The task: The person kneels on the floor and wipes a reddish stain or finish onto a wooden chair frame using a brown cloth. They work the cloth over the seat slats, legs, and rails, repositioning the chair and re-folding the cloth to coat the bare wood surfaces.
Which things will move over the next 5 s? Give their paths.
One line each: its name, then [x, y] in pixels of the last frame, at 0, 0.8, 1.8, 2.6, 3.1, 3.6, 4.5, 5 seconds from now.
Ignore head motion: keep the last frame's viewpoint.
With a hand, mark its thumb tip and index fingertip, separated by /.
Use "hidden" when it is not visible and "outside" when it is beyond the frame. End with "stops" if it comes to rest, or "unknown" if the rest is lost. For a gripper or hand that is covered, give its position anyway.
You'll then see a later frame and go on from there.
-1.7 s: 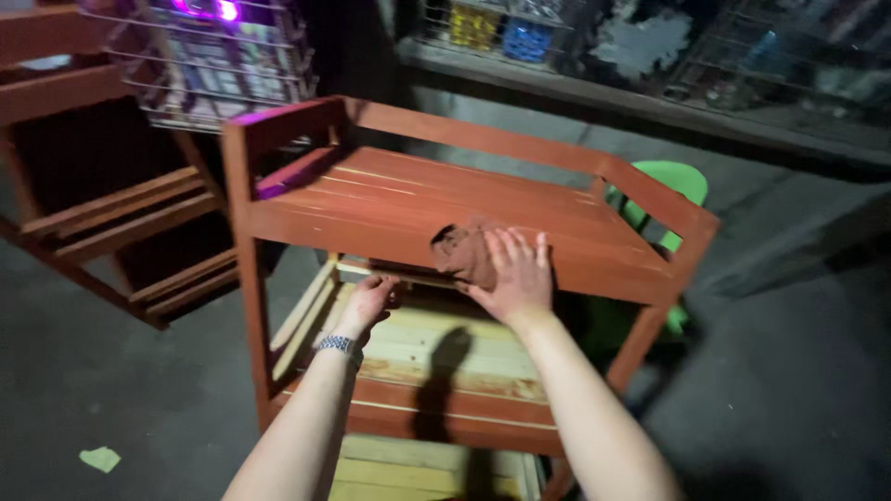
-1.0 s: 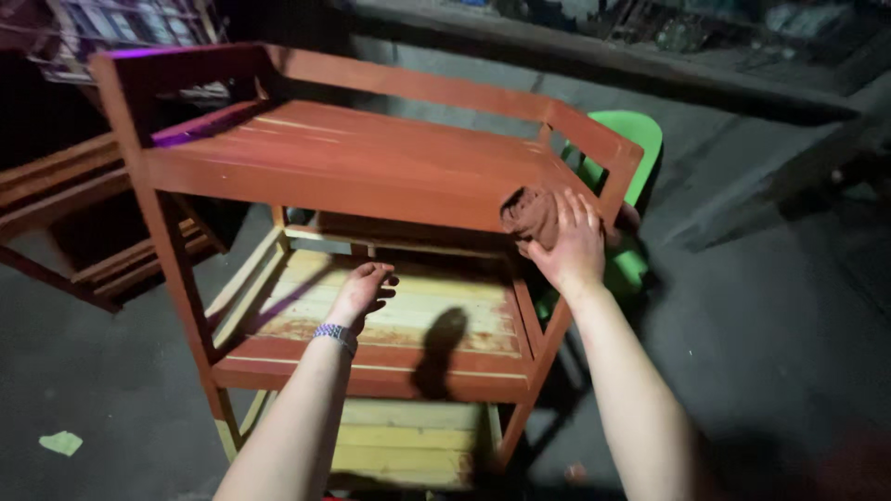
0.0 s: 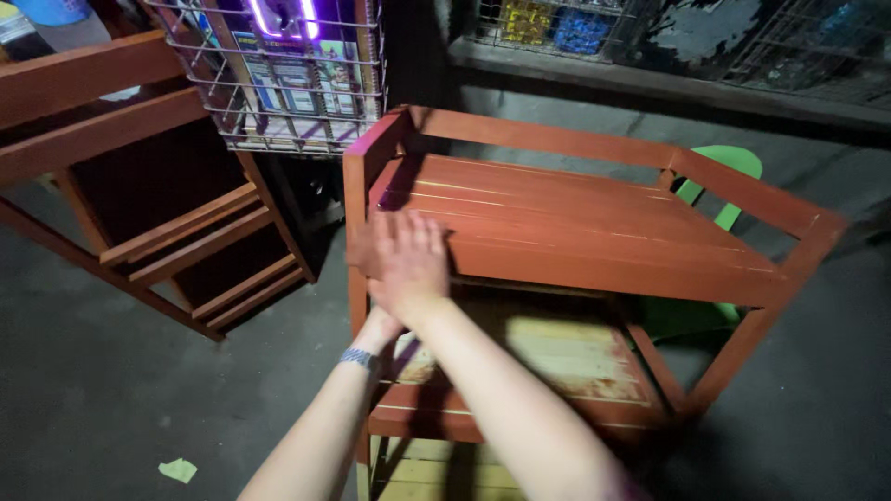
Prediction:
brown cloth: [383, 248] [602, 280] [695, 282] [475, 245] [379, 231] [496, 253] [666, 264] [429, 238]
left hand: [406, 260]/[416, 240] [500, 306]/[507, 309] [551, 327]/[549, 332] [474, 308]/[475, 314] [399, 305]/[406, 307] [423, 321]/[429, 325] [458, 352]/[464, 352] [410, 346]/[417, 349]
right hand: [372, 281]/[384, 209] [592, 312]/[620, 257] [671, 307]/[709, 257] [471, 276]/[467, 212] [376, 251]/[363, 193] [493, 284]/[498, 221] [638, 282]/[678, 236] [425, 264]/[432, 198]

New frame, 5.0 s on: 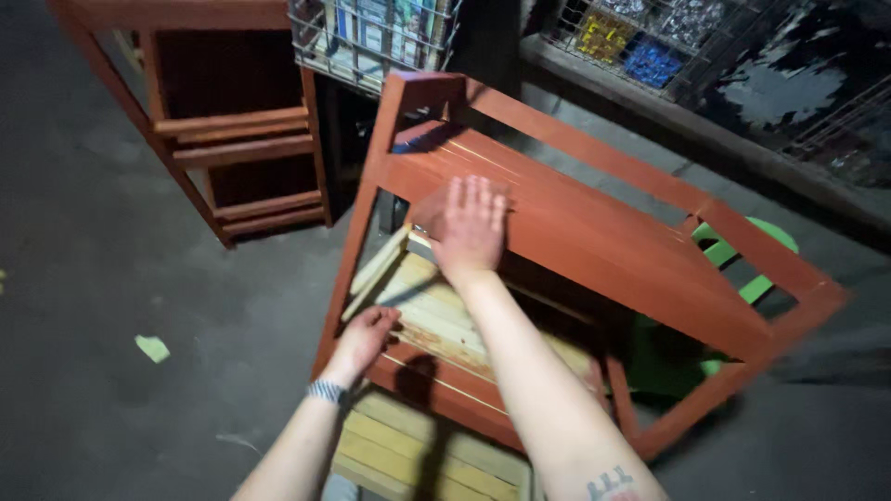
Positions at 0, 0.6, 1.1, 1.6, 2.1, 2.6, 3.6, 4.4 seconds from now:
brown cloth: [445, 216] [455, 231] [670, 339] [711, 369] [687, 486] outside outside [461, 439]
left hand: [398, 310]/[404, 316] [405, 341]/[413, 344] [500, 390]/[506, 392] [527, 424]/[531, 425] [526, 449]/[527, 455] [456, 458]/[462, 461] outside/[473, 495] [405, 409]/[414, 403]
right hand: [435, 239]/[460, 179] [455, 262]/[469, 202] [653, 360]/[702, 319] [696, 402]/[736, 352] [716, 495]/[707, 473] outside/[526, 480] outside/[506, 493] [469, 461]/[483, 428]

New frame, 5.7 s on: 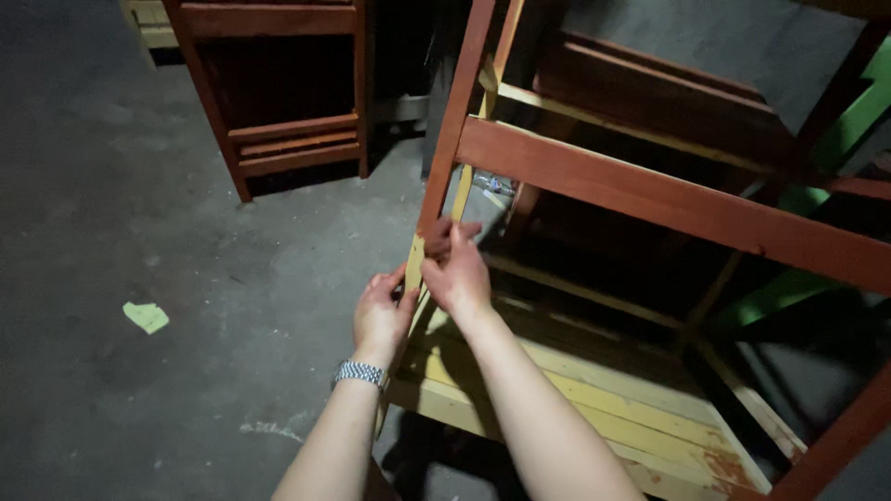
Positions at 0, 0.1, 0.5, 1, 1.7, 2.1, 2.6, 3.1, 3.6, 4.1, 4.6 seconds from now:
brown cloth: [443, 241] [446, 234] [452, 222] [453, 245] [459, 228] [453, 249] [446, 119] [398, 301] [451, 183] [400, 338] [433, 170]
left hand: [419, 287]/[409, 259] [419, 285]/[408, 256] [417, 290]/[408, 271] [416, 292]/[406, 272] [413, 292]/[403, 272] [417, 290]/[407, 268] [412, 268]/[420, 256] [319, 264]/[363, 258] [330, 279]/[388, 278] [318, 302]/[370, 292] [328, 293]/[381, 287]
right hand: [426, 253]/[442, 219] [435, 242]/[445, 209] [455, 171]/[460, 164] [468, 202]/[469, 180] [458, 201]/[455, 189] [470, 218]/[480, 189] [414, 170]/[417, 119] [385, 348]/[380, 311] [423, 204]/[446, 169] [378, 372]/[372, 332] [420, 203]/[421, 154]

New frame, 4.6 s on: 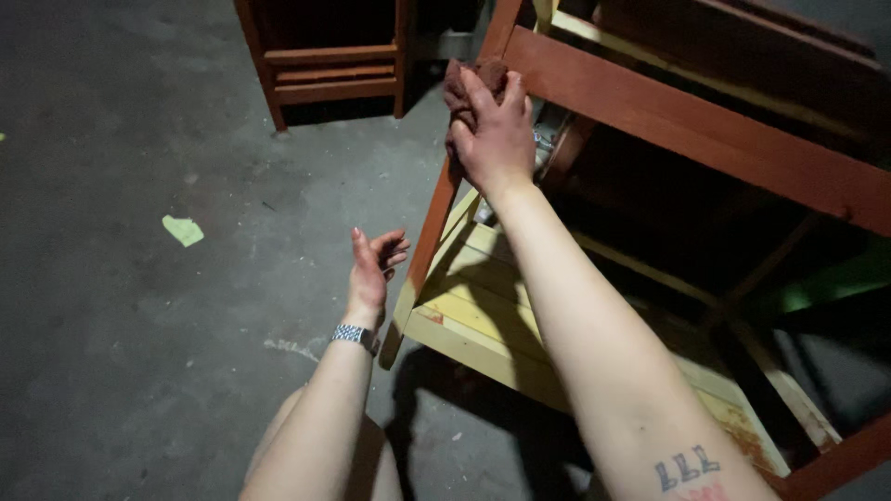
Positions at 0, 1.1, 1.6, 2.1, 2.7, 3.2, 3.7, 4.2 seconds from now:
brown cloth: [476, 95] [443, 295] [345, 277] [402, 249] [388, 311] [394, 285] [383, 323] [398, 279]
left hand: [353, 214]/[408, 219] [410, 280]/[432, 267] [314, 267]/[307, 259] [430, 238]/[382, 217] [396, 294]/[375, 280] [384, 257]/[383, 253] [363, 287]/[367, 282] [384, 246]/[389, 239]
right hand: [458, 132]/[465, 75] [466, 273]/[452, 265] [452, 238]/[454, 225] [438, 245]/[436, 222] [435, 262]/[432, 240] [428, 262]/[432, 240] [433, 265]/[431, 244] [426, 261]/[431, 236]

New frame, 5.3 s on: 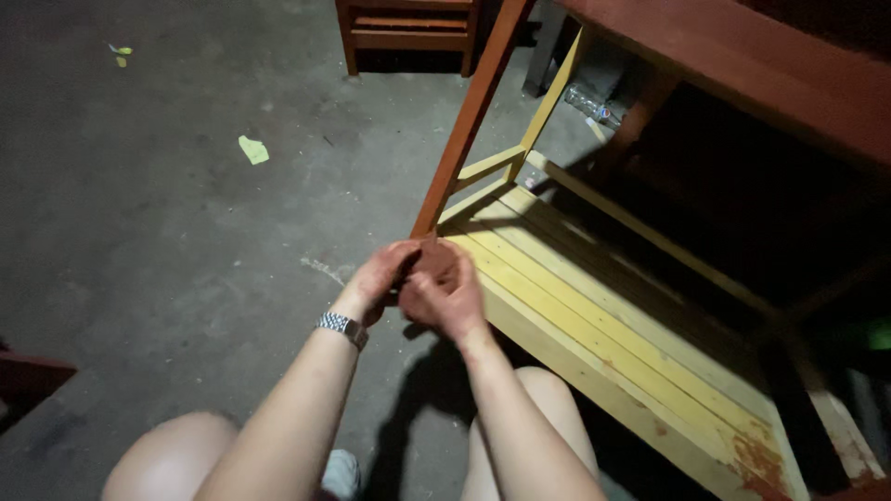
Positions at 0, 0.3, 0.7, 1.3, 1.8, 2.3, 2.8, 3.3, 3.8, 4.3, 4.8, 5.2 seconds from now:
brown cloth: [429, 276] [495, 236] [454, 239] [463, 238] [461, 237] [473, 248] [457, 248] [475, 259] [582, 331] [469, 256] [570, 331] [463, 267]
left hand: [416, 236]/[430, 239] [399, 238]/[400, 223] [428, 255]/[426, 213] [434, 254]/[418, 211] [424, 243]/[418, 208] [412, 234]/[412, 209] [419, 227]/[408, 213] [427, 253]/[424, 216] [403, 232]/[411, 212] [394, 244]/[407, 219] [402, 263]/[409, 227] [384, 252]/[402, 221]
right hand: [420, 275]/[445, 243] [506, 217]/[522, 212] [432, 248]/[450, 216] [437, 245]/[438, 232] [444, 247]/[447, 227] [422, 254]/[433, 238] [439, 251]/[446, 221] [443, 287]/[450, 250] [534, 328]/[553, 306] [437, 286]/[420, 256] [524, 373]/[521, 343] [421, 291]/[415, 266]

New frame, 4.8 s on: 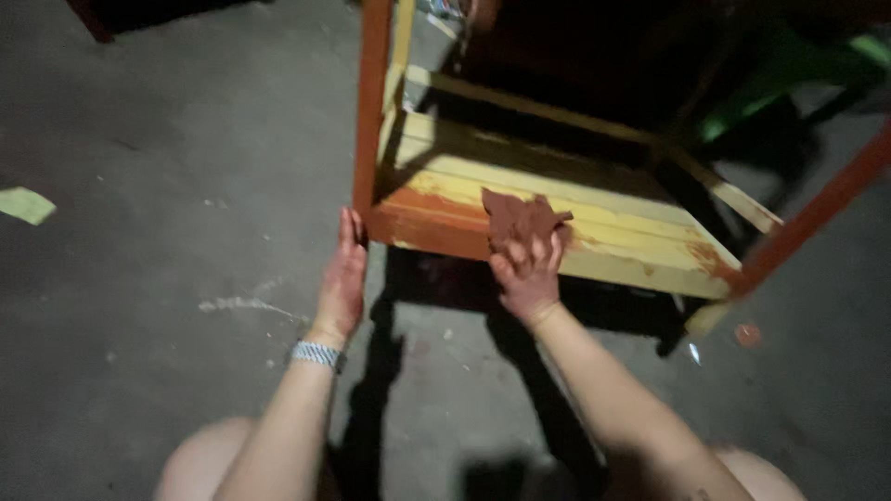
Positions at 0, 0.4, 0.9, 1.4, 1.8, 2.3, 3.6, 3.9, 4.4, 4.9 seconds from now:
brown cloth: [525, 225] [406, 214] [412, 205] [542, 234] [565, 235] [401, 201] [586, 249] [631, 254] [650, 232] [653, 216]
left hand: [363, 238]/[340, 197] [341, 236]/[329, 195] [361, 211]/[340, 179] [400, 235]/[375, 197] [349, 227]/[326, 188] [304, 220]/[302, 187] [530, 271]/[537, 220] [549, 262]/[544, 199] [554, 265]/[539, 200] [547, 265]/[534, 198]
right hand: [500, 281]/[491, 257] [374, 258]/[357, 237] [381, 248]/[378, 201] [532, 280]/[537, 247] [526, 260]/[539, 229] [364, 248]/[344, 209] [584, 312]/[588, 276] [618, 305]/[627, 274] [668, 247]/[682, 224] [676, 238]/[688, 207]

